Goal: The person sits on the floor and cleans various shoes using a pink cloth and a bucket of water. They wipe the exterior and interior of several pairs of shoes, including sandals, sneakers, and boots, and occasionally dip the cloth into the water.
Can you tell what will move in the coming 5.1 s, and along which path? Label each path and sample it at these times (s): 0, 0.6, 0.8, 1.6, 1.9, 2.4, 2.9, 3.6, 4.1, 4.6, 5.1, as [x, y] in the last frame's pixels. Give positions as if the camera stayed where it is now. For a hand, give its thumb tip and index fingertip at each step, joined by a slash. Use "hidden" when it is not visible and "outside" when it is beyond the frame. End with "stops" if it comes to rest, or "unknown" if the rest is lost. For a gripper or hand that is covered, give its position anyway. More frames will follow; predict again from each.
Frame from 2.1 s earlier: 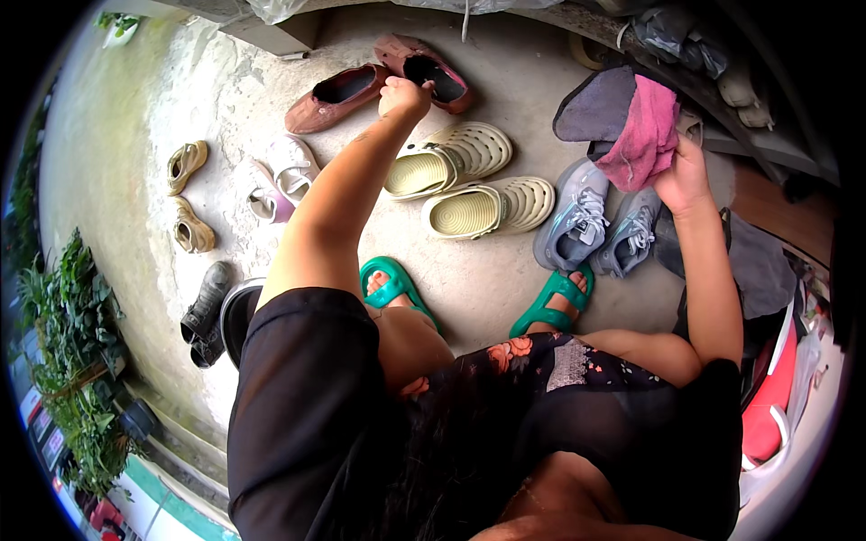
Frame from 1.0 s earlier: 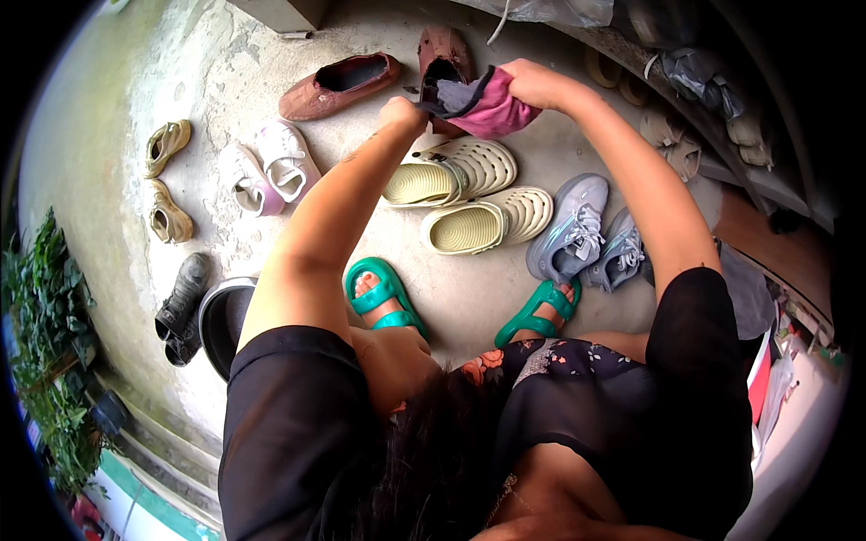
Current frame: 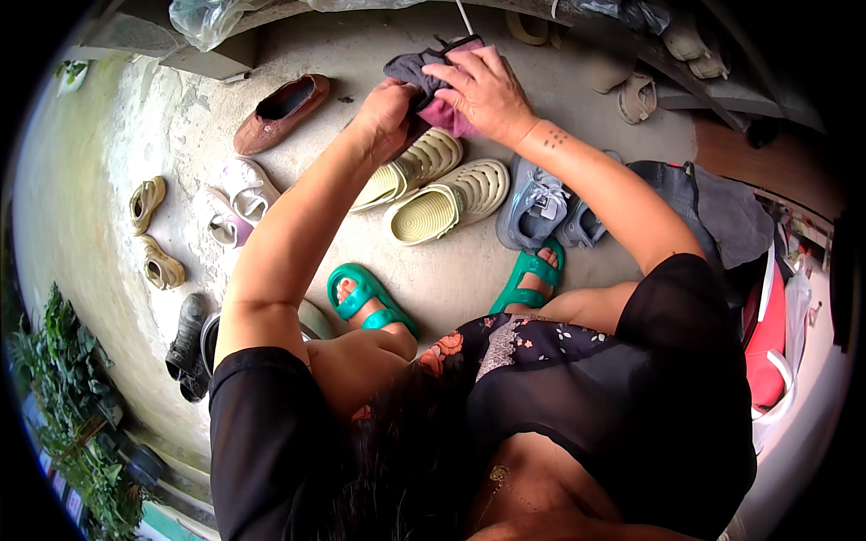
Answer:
pink and gray cloth: [440, 84] [494, 56] [555, 105] [450, 56] [481, 76] [532, 45] [512, 76] [518, 100] [424, 87] [301, 114] [325, 71]
reddish-brown flat shoe: [417, 119] [464, 103] [397, 62] [462, 119] [463, 128] [465, 73] [449, 66] [384, 68] stops
reddish-brown flat shoe: [281, 114] [281, 114] [281, 114] [281, 114] [281, 114] [281, 114] [281, 114] [281, 114] [303, 106] [316, 104] [303, 114]
left hand: [424, 77]/[439, 71] [450, 86]/[464, 81] [356, 34]/[393, 28] [451, 99]/[463, 87] [465, 127]/[479, 121] [448, 124]/[457, 112] [436, 120]/[439, 118] [341, 89]/[333, 84] [288, 145]/[269, 115] [290, 136]/[279, 118] [281, 133]/[273, 116]
right hand: [441, 95]/[432, 71] [505, 76]/[499, 60] [574, 49]/[564, 46] [451, 112]/[449, 75] [471, 87]/[476, 63] [526, 7]/outside [474, 91]/[453, 75] [522, 80]/[512, 62] [442, 67]/[425, 55] [312, 124]/[299, 115] [333, 62]/[329, 51]

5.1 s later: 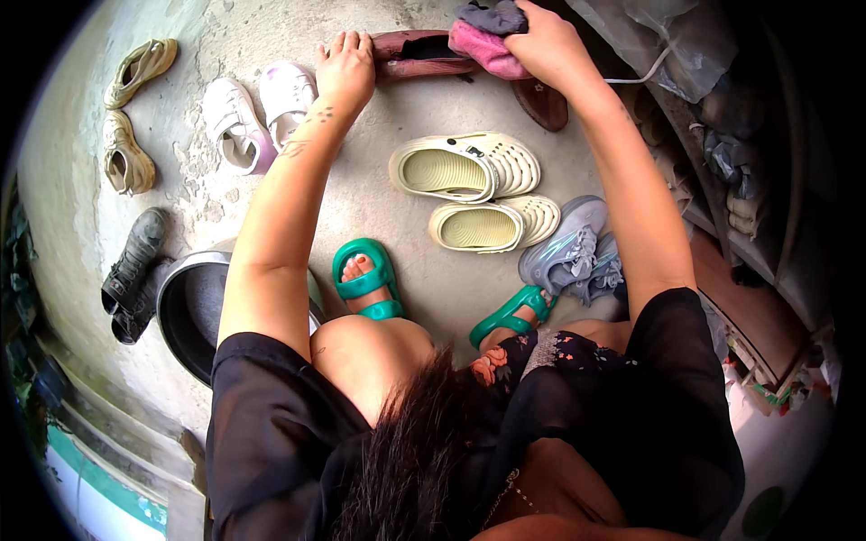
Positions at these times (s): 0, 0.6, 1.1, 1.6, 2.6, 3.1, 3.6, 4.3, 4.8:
pink and gray cloth: [487, 38] [559, 93] [550, 82] [547, 68] [615, 239] [616, 245] [617, 246] [653, 230] [664, 248]
reddish-brown flat shoe: [539, 95] [539, 95] [539, 95] [539, 95] [539, 95] [545, 89] outside outside outside
reddish-brown flat shoe: [410, 55] [412, 72] [444, 42] [462, 92] [586, 88] [580, 66] outside outside outside
pair of cream clogs: [478, 195] [478, 195] [478, 195] [478, 195] [478, 195] [478, 195] [478, 195] [493, 195] [518, 81]
left hand: [360, 58]/[360, 33] [408, 92]/[403, 92] [438, 36]/[432, 31] [468, 81]/[479, 69] [576, 94]/[597, 88] [539, 39]/[542, 34] outside [481, 228]/[481, 188] [527, 79]/[514, 60]
right hand: [508, 39]/[505, 21] [589, 101]/[579, 76] [575, 85]/[576, 61] [556, 43]/[574, 37] [628, 229]/[625, 212] [627, 231]/[623, 218] [630, 230]/[627, 219] [672, 220]/[664, 212] [684, 240]/[677, 231]

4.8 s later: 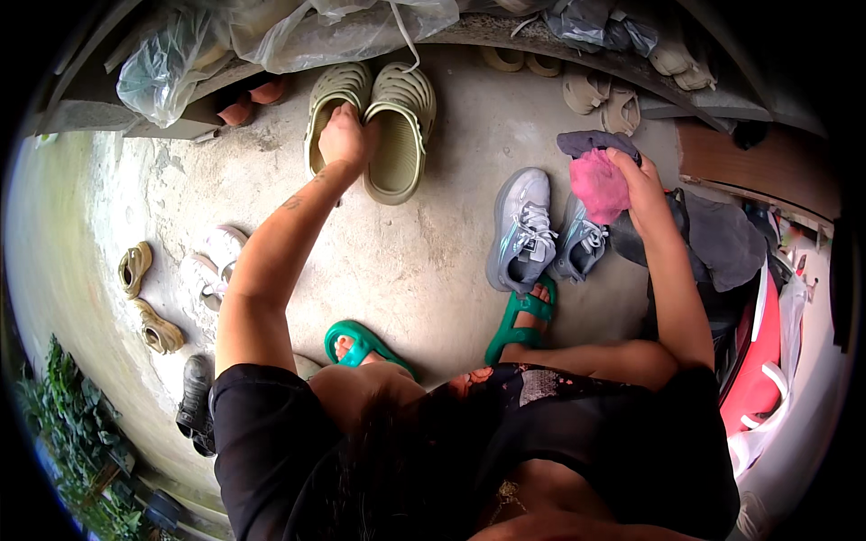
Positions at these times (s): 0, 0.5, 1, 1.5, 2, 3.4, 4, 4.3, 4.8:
pink and gray cloth: [598, 176] [619, 162] [631, 174] [620, 156] [598, 152] [658, 89] [481, 232] [459, 265] [496, 202]
pair of cream clogs: [369, 128] [329, 80] [398, 66] stops
pair of gray lace-up sneakers: [548, 233] [548, 233] [548, 233] [551, 227] [489, 226] [342, 240] stops
left hand: [373, 121]/[355, 114] [339, 56]/[322, 45] [542, 262]/[561, 238] [555, 275]/[569, 264] [481, 266]/[490, 258] [261, 274]/[245, 278] unknown
right hand: [613, 149]/[602, 146] [642, 139]/[629, 134] [656, 143]/[645, 141] [646, 129]/[630, 124] [617, 126]/[600, 127] [692, 56]/[668, 52] [470, 177]/[418, 141] [450, 224]/[436, 201] [490, 166]/[477, 154]

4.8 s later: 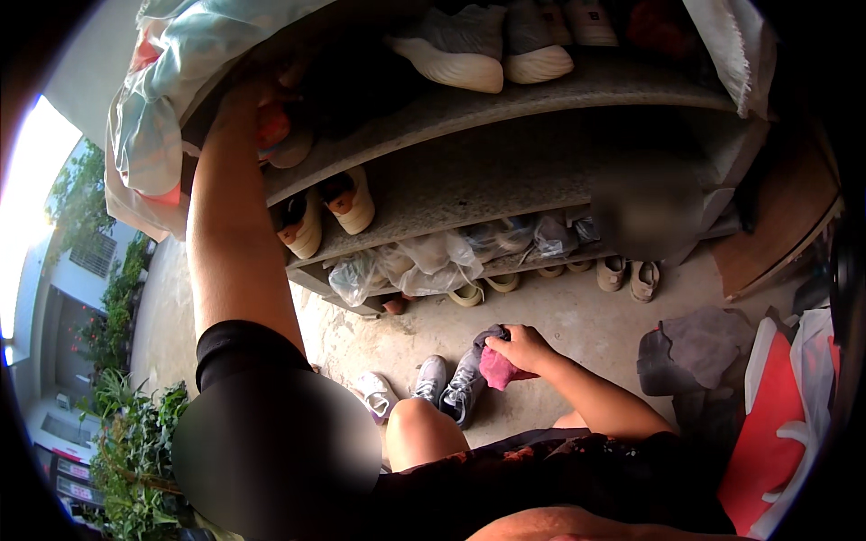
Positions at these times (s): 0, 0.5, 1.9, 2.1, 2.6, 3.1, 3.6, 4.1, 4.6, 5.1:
pink and gray cloth: [498, 360] [486, 365] [467, 377] [474, 375] [471, 376] [483, 374] [480, 369] [468, 382] [469, 382] [485, 371]
pair of small beige and peach sneakers: [287, 70] [279, 65] [422, 193] [430, 189] [398, 188] stops
pair of white and lilac sneakers: [375, 395] [375, 395] [375, 395] [375, 395] [375, 395] [375, 395] [370, 395] [440, 271] [479, 167] [491, 171]
left hand: [287, 93]/[292, 62] [268, 103]/[260, 62] [428, 204]/[423, 173] [430, 197]/[424, 174] [420, 187]/[409, 173] [361, 393]/[357, 391] [386, 409]/[379, 406] [430, 326]/[421, 310] [523, 190]/[511, 163] [584, 17]/outside
right hand: [487, 342]/[492, 338] [475, 349]/[481, 342] [454, 363]/[462, 356] [461, 360]/[469, 356] [460, 360]/[466, 357] [470, 354]/[474, 357] [467, 354]/[473, 352] [456, 368]/[462, 362] [457, 369]/[463, 361] [475, 357]/[482, 352]

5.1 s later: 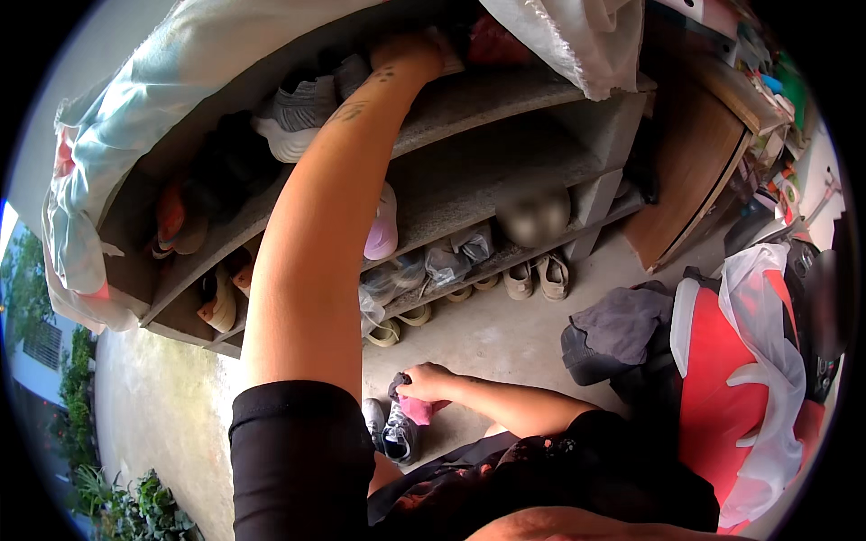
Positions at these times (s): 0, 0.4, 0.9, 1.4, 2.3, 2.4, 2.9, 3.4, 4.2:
pink and gray cloth: [413, 402] [423, 398] [431, 395] [439, 405] [433, 395] [441, 402] [446, 387] [450, 385] [456, 380]
pair of white, pink and mint sneakers: [444, 51] [423, 65] [436, 37] [527, 247] [445, 186] stops
red plastic bag: [498, 41] [498, 41] [498, 41] [498, 41] [531, 37] [524, 38] [459, 32] [499, 42] [474, 73]
left hand: [439, 50]/[422, 33] [434, 55]/[419, 40] [442, 10]/[429, 12] [511, 300]/[514, 287] [525, 38]/[514, 19] [509, 13]/outside [452, 43]/[438, 44] [502, 41]/[476, 14] [468, 109]/[440, 102]
right hand: [399, 390]/[406, 384] [408, 385]/[416, 381] [416, 382]/[424, 376] [413, 386]/[415, 377] [421, 384]/[427, 381] [422, 383]/[428, 380] [434, 375]/[441, 371] [436, 373]/[444, 368] [441, 367]/[449, 363]

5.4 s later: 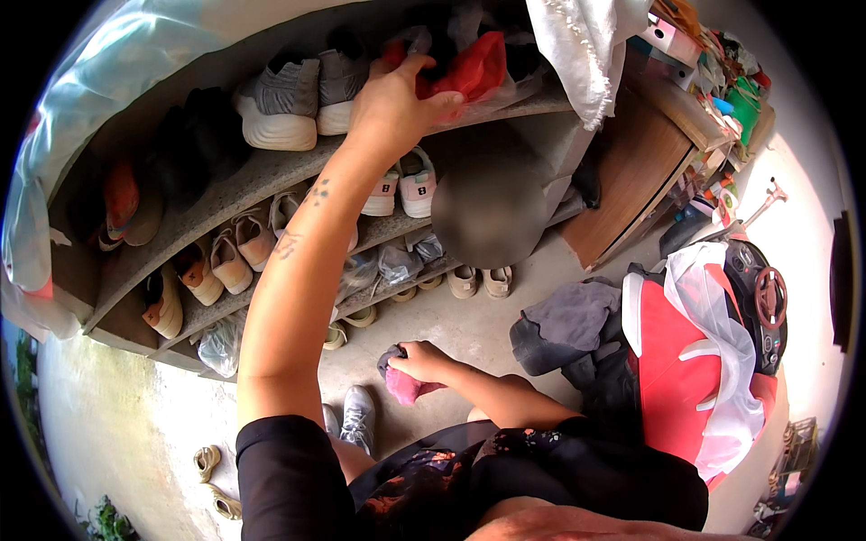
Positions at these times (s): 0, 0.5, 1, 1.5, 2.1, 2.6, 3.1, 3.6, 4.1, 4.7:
pink and gray cloth: [402, 379] [395, 376] [403, 376] [407, 372] [402, 376] [393, 376] [376, 382] [345, 402] [347, 403] [342, 411]
red plastic bag: [460, 72] [479, 61] [471, 73] [471, 73] [471, 73] [471, 73] [471, 73] hidden hidden hidden
white garment: [464, 24] [464, 24] [440, 21] [481, 21] [445, 49] [394, 96] [300, 263] [239, 367] [215, 505] [225, 497]
left hand: [450, 90]/[428, 69] [450, 10]/[444, 7] [456, 50]/[455, 45] [491, 27]/[475, 7] outside [356, 81]/[344, 71] [260, 258]/[271, 232] [208, 376]/[219, 349] [196, 501]/[200, 491] [208, 501]/[206, 484]
right hand: [390, 360]/[396, 355] [385, 358]/[392, 352] [393, 357]/[398, 352] [397, 354]/[401, 348] [387, 353]/[391, 348] [381, 358]/[386, 352] [362, 368]/[370, 359] [331, 386]/[338, 374] [330, 383]/[333, 385] [324, 395]/[328, 395]

